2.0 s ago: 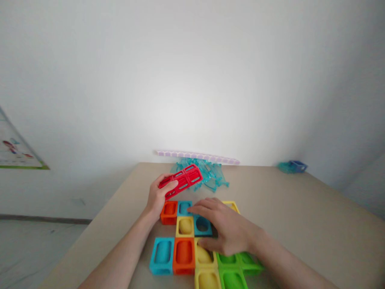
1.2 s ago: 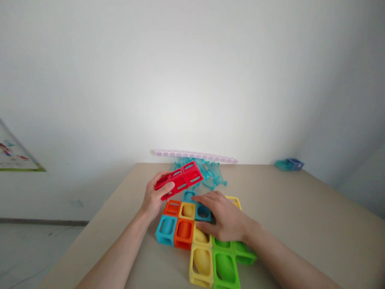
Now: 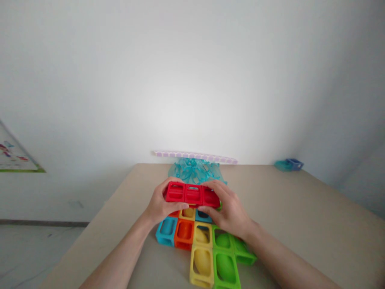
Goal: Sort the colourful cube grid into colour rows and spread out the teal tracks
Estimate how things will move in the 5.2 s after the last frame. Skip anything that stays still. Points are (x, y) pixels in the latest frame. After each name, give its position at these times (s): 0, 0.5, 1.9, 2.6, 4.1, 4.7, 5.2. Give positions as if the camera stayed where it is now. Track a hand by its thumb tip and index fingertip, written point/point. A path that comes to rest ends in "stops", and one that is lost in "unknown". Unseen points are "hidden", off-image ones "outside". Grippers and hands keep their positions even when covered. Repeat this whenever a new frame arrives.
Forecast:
red three-cube row: (192, 194) (244, 183) (273, 192) stops
orange cube: (237, 228) (237, 228) (239, 221) (234, 218) (259, 190) (184, 194) (183, 193)
orange cube: (173, 214) (173, 214) (173, 214) (171, 216) (173, 215) (173, 211) (171, 202)
green cube: (244, 250) (244, 250) (244, 250) (244, 241) (240, 257) stops
left hand: (188, 205)/(182, 187) (178, 188)/(179, 180) (186, 201)/(187, 195) (186, 202)/(186, 196) (188, 201)/(189, 196) (180, 216)/(184, 207) (179, 203)/(173, 197)
right hand: (201, 207)/(201, 188) (252, 186)/(248, 176) (234, 202)/(252, 217) (236, 215)/(233, 209) (259, 188)/(265, 195) (187, 198)/(191, 202) (188, 197)/(193, 201)

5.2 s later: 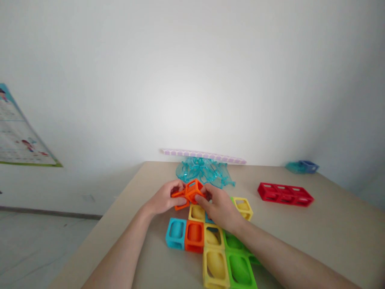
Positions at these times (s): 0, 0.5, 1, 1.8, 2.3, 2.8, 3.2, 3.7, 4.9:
orange cube: (194, 191) (195, 188) (196, 189) (195, 182) (204, 191) (204, 190) (191, 176) (209, 194) (196, 183)
orange cube: (180, 200) (181, 195) (179, 190) (178, 183) (187, 190) (188, 190) (174, 180) (192, 194) (178, 185)
orange cube: (194, 236) (194, 236) (194, 236) (194, 236) (187, 236) (192, 239) (190, 240) (187, 246) (215, 181)
blue cube: (176, 233) (176, 233) (176, 233) (176, 233) (176, 233) (173, 233) (173, 235) (172, 238) (188, 242)
left hand: (188, 201)/(181, 195) (184, 186)/(188, 181) (183, 181)/(191, 181) (191, 192)/(184, 177) (199, 200)/(192, 179) (201, 201)/(192, 179) (187, 183)/(182, 171) (201, 205)/(195, 180) (192, 196)/(183, 175)
right hand: (197, 195)/(201, 200) (199, 193)/(203, 196) (200, 197)/(208, 203) (200, 194)/(206, 186) (190, 245)/(192, 246) (191, 224)/(194, 231) (191, 227)/(193, 233) (183, 257)/(191, 245) (214, 193)/(210, 175)

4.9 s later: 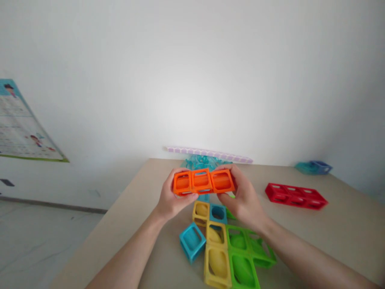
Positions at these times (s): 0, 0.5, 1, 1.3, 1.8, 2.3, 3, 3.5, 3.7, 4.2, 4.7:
red three-cube row: (296, 197) (296, 197) (296, 197) (296, 197) (296, 197) (296, 197) (314, 208) stops
orange cube: (202, 181) (204, 183) (207, 186) (204, 187) (290, 206) (344, 245) (381, 262) (364, 252) (362, 251) (358, 245) (358, 245)
orange cube: (183, 183) (184, 187) (188, 189) (186, 188) (265, 201) (315, 234) (344, 252) (331, 245) (330, 244) (329, 241) (329, 241)
orange cube: (222, 181) (223, 179) (223, 185) (219, 188) (319, 212) (359, 233) outside outside outside outside outside
left hand: (197, 195)/(188, 173) (200, 197)/(192, 177) (199, 197)/(194, 176) (194, 184)/(194, 180) (183, 177)/(190, 173) (184, 178)/(189, 176) (186, 181)/(190, 177) (188, 181)/(191, 178) (188, 182)/(192, 178) (198, 192)/(203, 188) (199, 249)/(215, 206)
right hand: (221, 193)/(217, 174) (222, 191)/(217, 175) (214, 193)/(208, 177) (213, 192)/(207, 180) (295, 213)/(289, 195) (311, 210)/(300, 190) (312, 217)/(301, 197) (300, 211)/(288, 193) (300, 211)/(286, 193) (300, 213)/(287, 193) (224, 222)/(217, 197)

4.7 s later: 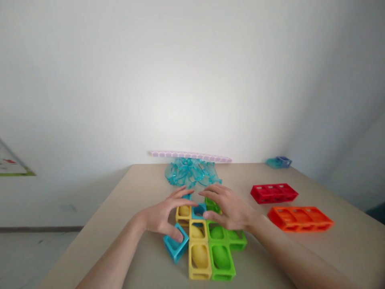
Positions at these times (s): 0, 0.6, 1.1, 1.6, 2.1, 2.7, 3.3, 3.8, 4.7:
blue cube: (186, 197) (186, 197) (182, 199) (179, 197) (176, 197) (179, 195) (184, 196) (188, 198) (186, 205)
blue cube: (199, 211) (199, 211) (199, 211) (199, 211) (198, 212) (202, 205) (203, 198) (204, 196) (208, 209)
blue cube: (176, 242) (182, 237) (178, 239) stops
left hand: (182, 245)/(197, 204) (190, 231)/(196, 206) (184, 200)/(188, 194) (184, 201)/(185, 182) (186, 202)/(183, 191) (186, 202)/(188, 183) (189, 203)/(190, 189) (191, 208)/(191, 191) (195, 220)/(195, 197)
right hand: (205, 217)/(199, 196) (214, 192)/(207, 197) (213, 200)/(208, 196) (209, 203)/(206, 197) (201, 221)/(200, 208) (203, 217)/(211, 211) (204, 210)/(210, 193) (205, 208)/(207, 183) (211, 204)/(201, 190)

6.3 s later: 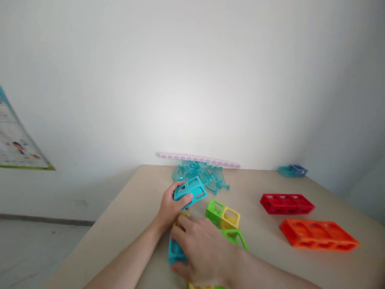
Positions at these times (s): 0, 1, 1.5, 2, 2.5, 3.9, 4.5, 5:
blue cube: (182, 195) (179, 188) (178, 185) (181, 190) stops
blue cube: (197, 189) (194, 184) (193, 182) (198, 192) (198, 195) (200, 191) stops
blue cube: (177, 250) (158, 254) (212, 185) (218, 200) (217, 201) (216, 191) stops
right hand: (174, 267)/(179, 247) (166, 258)/(170, 251) (216, 194)/(222, 182) (219, 196)/(211, 182) (211, 199)/(208, 182) (217, 184)/(213, 192) (218, 187)/(212, 192) (208, 201)/(212, 181)

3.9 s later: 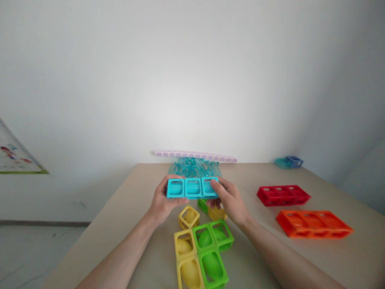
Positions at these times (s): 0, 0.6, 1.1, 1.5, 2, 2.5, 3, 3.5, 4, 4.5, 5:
red three-cube row: (283, 196) (283, 196) (283, 196) (283, 196) (283, 196) (283, 196) (287, 203) (289, 208) stops
orange cube: (314, 224) (314, 224) (314, 224) (314, 224) (314, 224) (314, 224) (322, 234) (330, 244) stops
orange cube: (292, 223) (292, 223) (292, 223) (292, 223) (292, 223) (292, 223) (300, 234) (306, 244) stops
orange cube: (336, 224) (336, 224) (336, 224) (336, 224) (336, 224) (336, 224) (350, 234) (360, 241) (367, 246) (364, 244) (362, 243)
blue cube: (176, 188) (174, 187) (176, 186) (215, 167) (254, 178) (257, 183) (260, 185) (263, 188) stops
blue cube: (193, 188) (192, 188) (193, 186) (230, 168) (267, 177) (271, 180) (274, 183) (277, 187) stops
blue cube: (210, 187) (209, 188) (210, 187) (241, 168) (265, 174) (284, 179) (288, 183) (292, 187) stops
left hand: (188, 201)/(179, 181) (186, 199)/(176, 180) (189, 198)/(179, 179) (181, 190)/(178, 172) (171, 182)/(171, 173) (170, 181)/(170, 173) (169, 182)/(170, 173) (171, 184)/(171, 173) (170, 184)/(170, 173) (171, 184)/(171, 173) (180, 189)/(182, 182)
right hand: (211, 179)/(207, 188) (212, 183)/(207, 188) (203, 197)/(206, 177) (230, 174)/(223, 162) (270, 178)/(260, 168) (266, 186)/(261, 176) unknown

